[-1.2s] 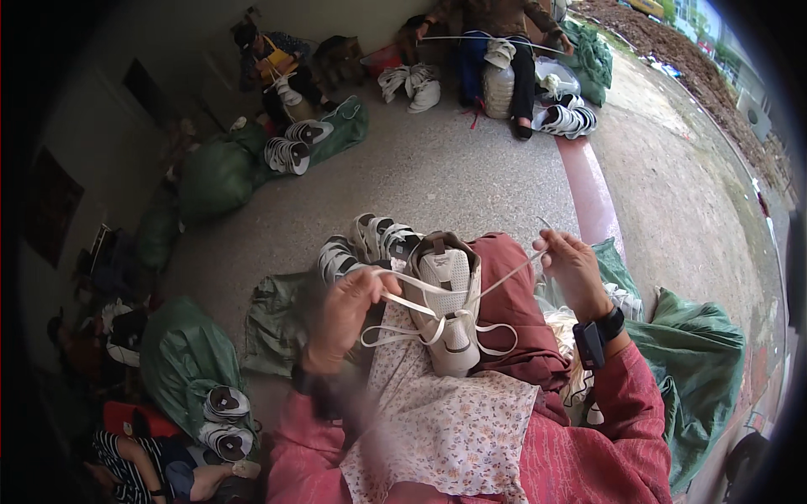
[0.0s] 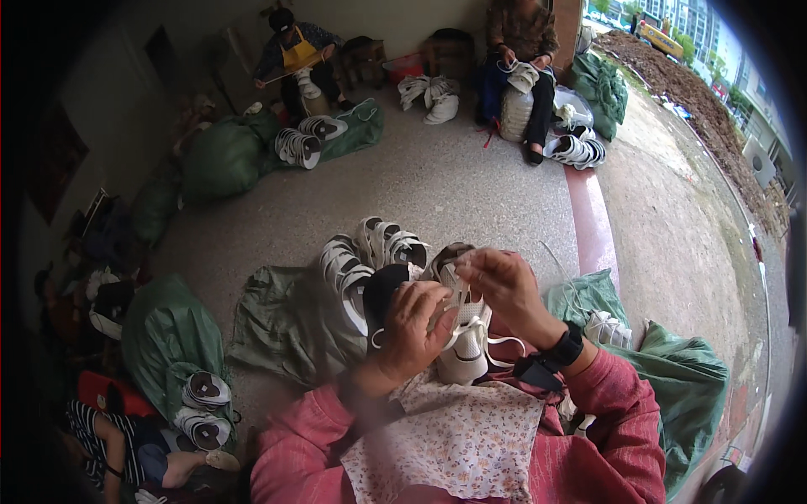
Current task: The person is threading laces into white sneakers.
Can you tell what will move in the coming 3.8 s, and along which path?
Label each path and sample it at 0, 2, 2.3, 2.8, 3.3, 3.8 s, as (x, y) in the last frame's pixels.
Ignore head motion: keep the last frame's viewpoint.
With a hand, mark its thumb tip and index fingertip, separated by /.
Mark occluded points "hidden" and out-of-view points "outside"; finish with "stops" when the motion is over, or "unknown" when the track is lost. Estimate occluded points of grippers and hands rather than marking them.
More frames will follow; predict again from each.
flat white shoelace: (469, 323) (507, 312) (470, 321) (462, 316) (461, 312) (465, 287)
left hand: (456, 312)/(450, 302) (451, 332)/(450, 327) (452, 341)/(451, 332) (448, 331)/(453, 328) (443, 329)/(440, 327) (446, 305)/(445, 297)
right hand: (463, 272)/(458, 270) (577, 225)/(569, 232) (477, 299)/(476, 294) (473, 316)/(477, 307) (474, 311)/(477, 303) (476, 293)/(482, 285)

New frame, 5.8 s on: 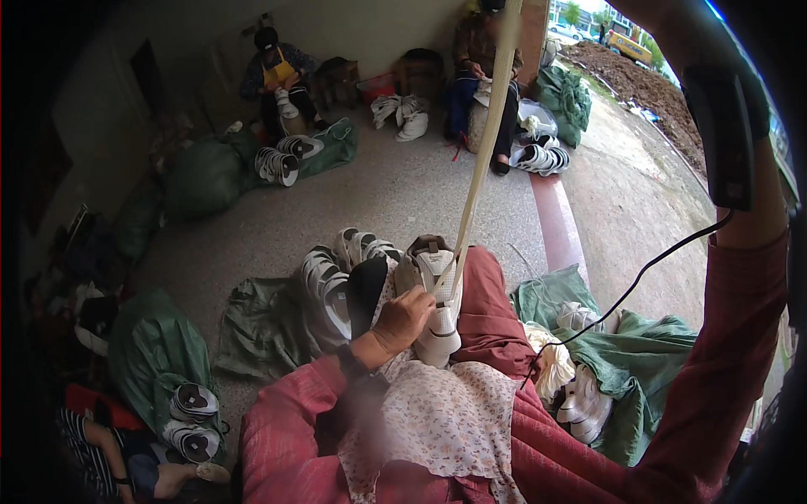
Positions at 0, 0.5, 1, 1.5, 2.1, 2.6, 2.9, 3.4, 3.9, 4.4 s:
flat white shoelace: (480, 170) (513, 174) (485, 161) (522, 145) (528, 97) (508, 86) (495, 83) (464, 84) (454, 186) (432, 206)
left hand: (432, 311)/(431, 305) (436, 312)/(432, 302) (452, 306)/(449, 300) (450, 298)/(448, 275) (459, 264)/(460, 272) (466, 277)/(458, 282) (460, 290)/(455, 287) (461, 294)/(459, 289) (428, 55)/(459, 46) (455, 46)/(484, 70)

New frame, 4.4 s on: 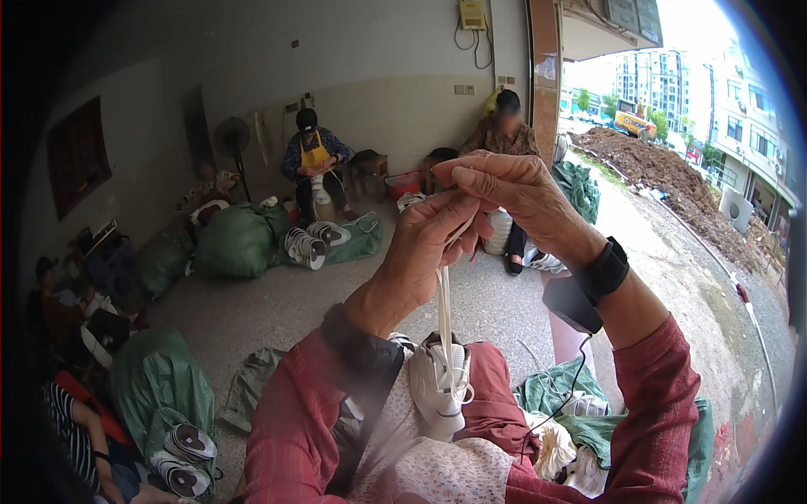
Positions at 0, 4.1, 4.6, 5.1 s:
white sneaker with brown collar: (440, 386) (437, 376) (444, 373) (450, 370)
flat white shoelace: (445, 309) hidden (525, 284) (543, 331)
left hand: (467, 191)/(487, 208) (464, 433)/(471, 419) (453, 367)/(457, 362) (425, 335)/(432, 340)

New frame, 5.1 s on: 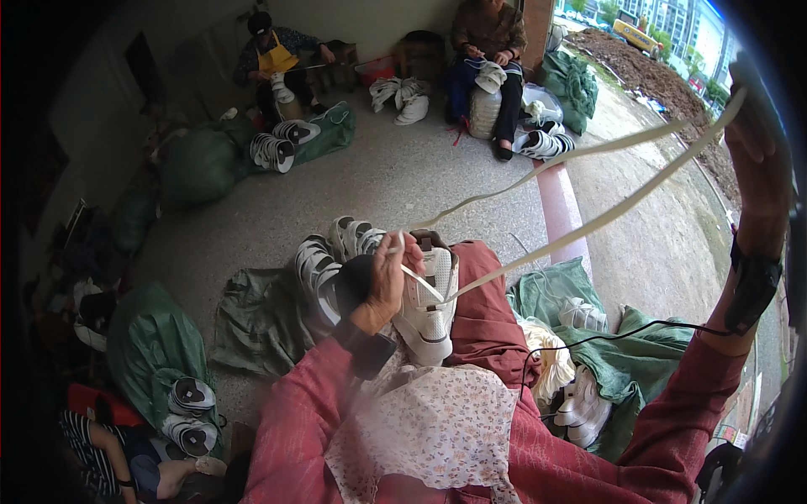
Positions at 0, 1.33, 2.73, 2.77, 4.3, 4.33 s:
flat white shoelace: (555, 243) (437, 307) (447, 311) (447, 310) (431, 304) (434, 303)
left hand: (395, 239)/(406, 245) (437, 296)/(439, 289) (446, 298)/(445, 293) (445, 295)/(444, 290) (420, 295)/(426, 280) (419, 298)/(426, 282)
right hand: (748, 99)/(731, 73) (449, 301)/(445, 306) (455, 306)/(457, 292) (455, 305)/(457, 292) (459, 317)/(454, 312) (461, 311)/(454, 309)

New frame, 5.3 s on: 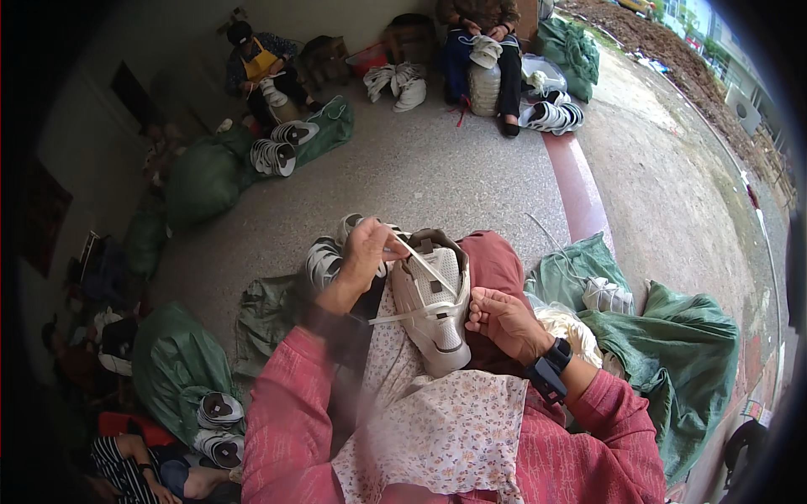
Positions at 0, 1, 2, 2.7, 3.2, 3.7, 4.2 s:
flat white shoelace: (439, 282) (401, 307) (355, 313) (355, 325) (360, 329) (419, 311) (422, 312)
left hand: (394, 237)/(396, 240) (334, 302)/(353, 301) (208, 324)/(212, 314) (183, 325)/(185, 313) (271, 293)/(277, 293) (415, 318)/(408, 321) (413, 311)/(405, 317)
right hand: (478, 298)/(471, 298) (447, 291)/(448, 279) (477, 263)/(478, 247) (457, 313)/(455, 306) (451, 302)/(447, 297) (439, 318)/(442, 309) (435, 317)/(441, 308)

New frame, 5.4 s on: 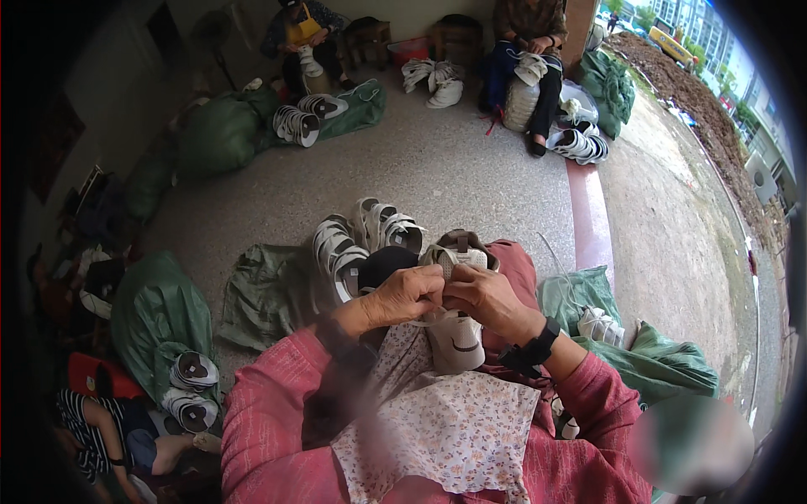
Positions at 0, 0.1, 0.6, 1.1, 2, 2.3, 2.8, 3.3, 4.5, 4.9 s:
flat white shoelace: (444, 280) (444, 277) (477, 259) (492, 275) (584, 282) (580, 214) (552, 243) (488, 296) (485, 304) (486, 304)
left hand: (435, 309)/(431, 301) (439, 309)/(432, 303) (455, 318)/(447, 303) (439, 330)/(433, 311) (494, 325)/(508, 314) (469, 291)/(478, 282) (465, 320)/(472, 311) (361, 401)/(396, 390) (477, 296)/(479, 288) (475, 297)/(477, 290)
right hand: (451, 305)/(449, 295) (448, 309)/(442, 299) (527, 234)/(516, 247) (620, 206)/(620, 209) (747, 208)/(729, 159) (747, 186)/(726, 142) (684, 211)/(674, 199) (670, 252)/(667, 248) (494, 301)/(489, 312) (497, 298)/(498, 276)

